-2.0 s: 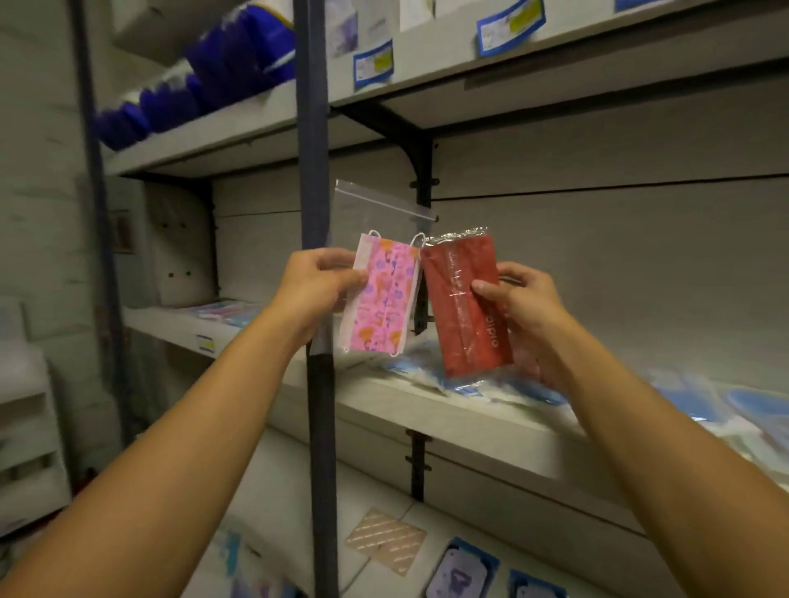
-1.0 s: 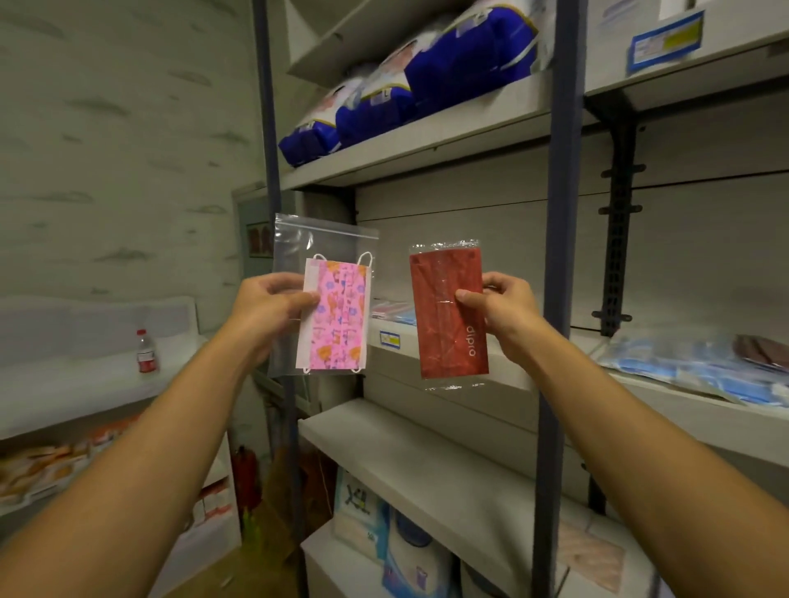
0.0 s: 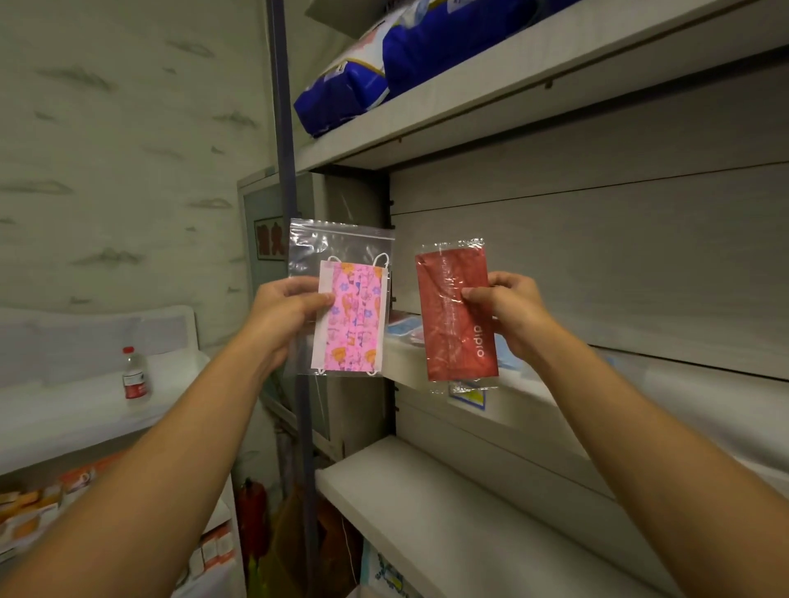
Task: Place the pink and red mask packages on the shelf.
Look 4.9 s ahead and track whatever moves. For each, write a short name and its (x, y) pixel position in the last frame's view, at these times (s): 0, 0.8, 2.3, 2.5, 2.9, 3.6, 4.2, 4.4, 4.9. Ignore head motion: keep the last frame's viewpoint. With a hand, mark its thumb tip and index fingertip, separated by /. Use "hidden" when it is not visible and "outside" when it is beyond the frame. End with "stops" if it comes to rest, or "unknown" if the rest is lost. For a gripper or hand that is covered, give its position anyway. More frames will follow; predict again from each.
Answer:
pink patterned mask in clear bag: (348, 308) (338, 293) (434, 330) stops
red mask pack: (457, 314) (416, 290) (442, 273) (441, 275) (418, 278) (363, 307) (360, 317) stops
left hand: (332, 300)/(333, 292) (330, 287)/(333, 282) (434, 325)/(421, 318) (433, 321)/(421, 317) (381, 306)/(382, 307) (334, 296)/(339, 286) (350, 306)/(357, 304) (369, 310)/(374, 309) (411, 319)/(418, 312)
right hand: (463, 294)/(471, 288) (426, 277)/(434, 271) (471, 266)/(475, 261) (466, 268)/(473, 263) (442, 272)/(442, 268) (374, 303)/(384, 303) (392, 312)/(402, 309) (409, 314)/(420, 307) (444, 325)/(456, 316)

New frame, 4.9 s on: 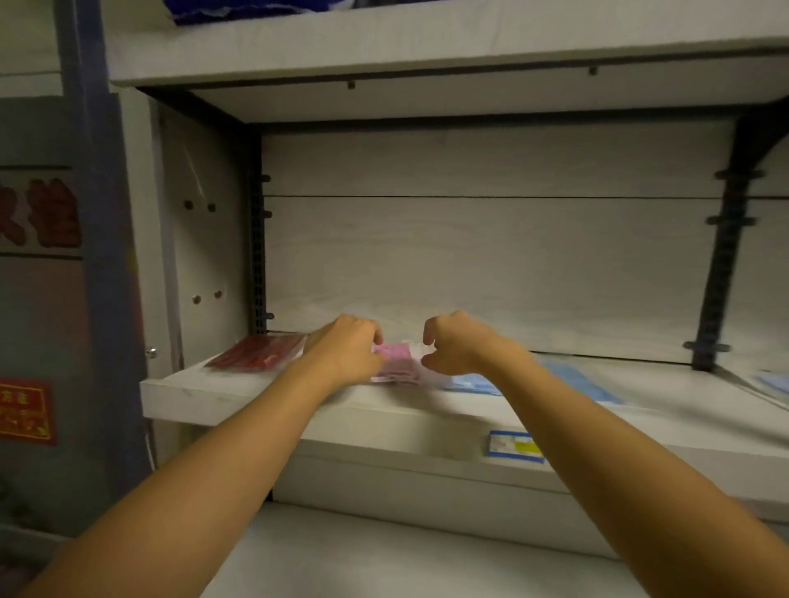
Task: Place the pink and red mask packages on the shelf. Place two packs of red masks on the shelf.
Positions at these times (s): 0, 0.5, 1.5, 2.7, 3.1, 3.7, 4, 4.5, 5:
left hand: (382, 352)/(381, 339) (485, 403)/(482, 390) (675, 469)/(667, 460) outside outside outside outside outside outside
right hand: (427, 354)/(431, 340) (568, 411)/(565, 386) outside outside outside outside outside outside outside

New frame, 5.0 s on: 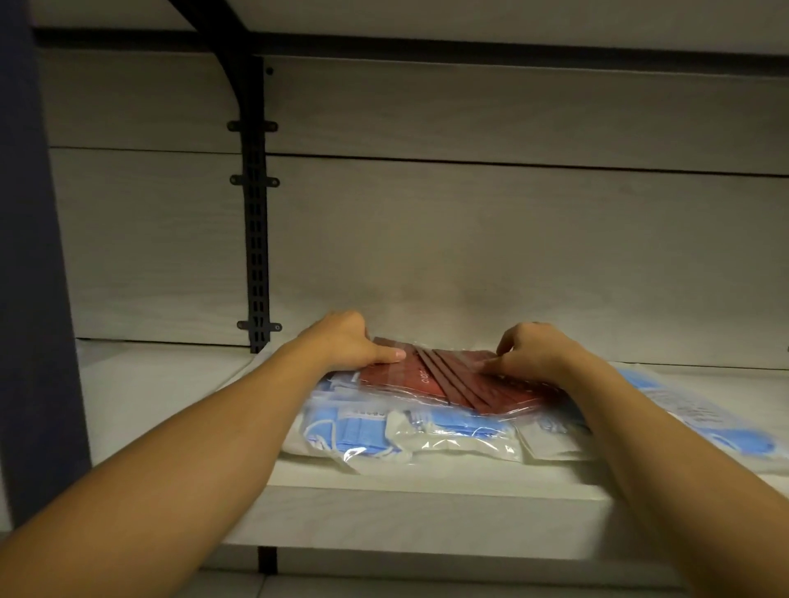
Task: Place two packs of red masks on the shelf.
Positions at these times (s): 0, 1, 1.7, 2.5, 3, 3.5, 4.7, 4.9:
red mask pack: (397, 371) (385, 355) (327, 328) hidden hidden hidden outside outside
red mask pack: (496, 381) (484, 346) (446, 328) outside hidden hidden outside outside
left hand: (407, 354)/(359, 363) (400, 358)/(384, 334) (324, 321)/(318, 302) unknown
right hand: (477, 367)/(499, 365) (477, 349)/(482, 328) (441, 326)/(446, 307) outside unknown

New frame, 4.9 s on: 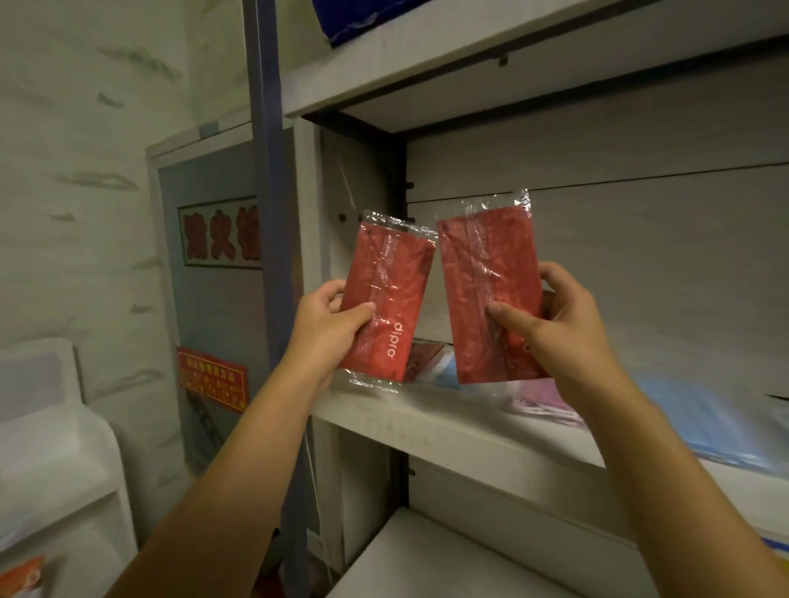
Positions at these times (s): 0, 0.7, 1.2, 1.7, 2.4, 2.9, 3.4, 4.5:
red mask pack: (385, 301) (383, 315) (392, 331) (401, 355) (370, 355) hidden hidden hidden
red mask pack: (493, 295) (460, 284) (427, 290) (427, 297) (409, 299) (383, 348) (379, 358) (379, 358)
left hand: (372, 307)/(370, 288) (379, 318)/(375, 304) (389, 333)/(387, 322) (396, 357)/(388, 351) (360, 322)/(363, 305) (346, 333)/(352, 314) (365, 336)/(374, 318) (629, 406)/(640, 391)
right hand: (488, 298)/(506, 274) (469, 291)/(483, 269) (457, 295)/(471, 273) (461, 304)/(476, 282) (427, 301)/(447, 289) (398, 343)/(407, 345) (427, 347)/(446, 332) outside

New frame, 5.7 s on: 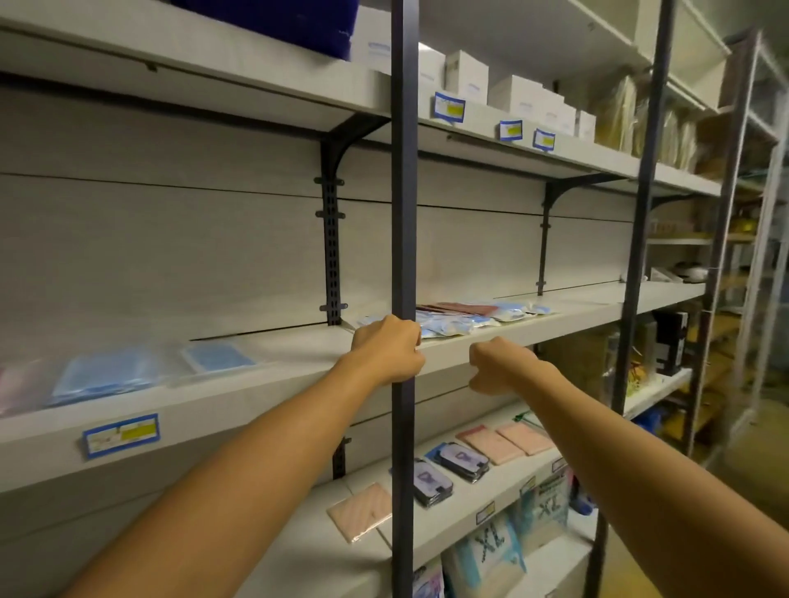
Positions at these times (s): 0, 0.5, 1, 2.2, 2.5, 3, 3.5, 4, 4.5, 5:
red mask pack: hidden hidden hidden (432, 312) (432, 312) (432, 312) (434, 306) (437, 299) (433, 287) (457, 279)
red mask pack: hidden hidden hidden (468, 309) (468, 309) (468, 309) (468, 309) (468, 299) (469, 298) (475, 278)
left hand: (413, 351)/(414, 348) (462, 344)/(460, 340) (484, 332)/(479, 328) (435, 294)/(429, 293) (431, 299)/(415, 302) (427, 308)/(413, 311) (424, 301)/(417, 293) (424, 294)/(424, 296) (423, 289)/(417, 278) (440, 281)/(439, 261)
right hand: (475, 379)/(475, 368) (510, 365)/(510, 357) (549, 351)/(545, 339) (471, 298)/(467, 292) (462, 300)/(460, 296) (461, 307)/(463, 308) (462, 300)/(453, 295) (463, 288)/(462, 295) (463, 293)/(460, 291) (467, 279)/(466, 273)

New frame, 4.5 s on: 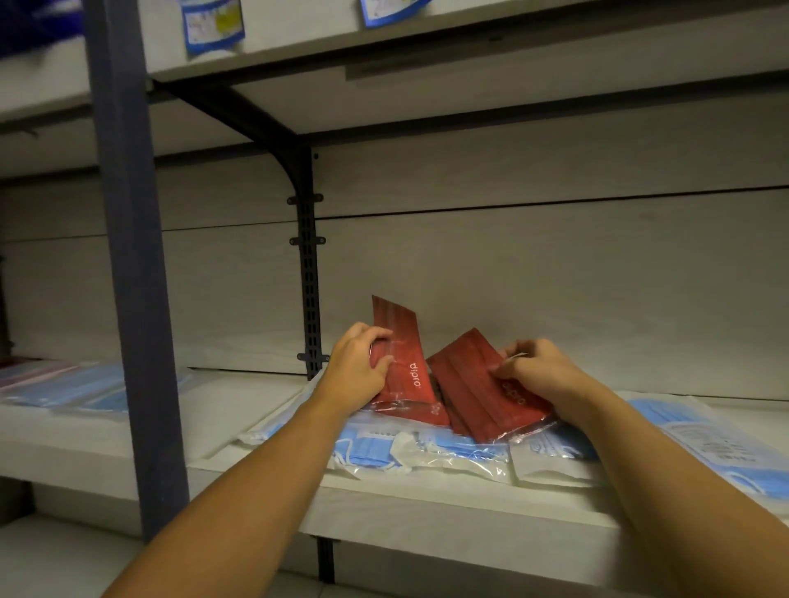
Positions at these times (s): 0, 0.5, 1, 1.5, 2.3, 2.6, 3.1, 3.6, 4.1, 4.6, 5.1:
red mask pack: (399, 355) (350, 350) (84, 363) outside outside outside outside outside outside outside outside
red mask pack: (487, 387) (439, 351) (232, 356) outside outside outside outside outside outside outside outside
left hand: (391, 355)/(391, 333) (338, 350)/(345, 311) (79, 373)/(97, 333) outside outside outside outside outside outside outside outside
right hand: (493, 374)/(494, 368) (450, 349)/(458, 336) (271, 358)/(275, 338) outside outside outside outside outside outside outside (22, 323)/(24, 315)

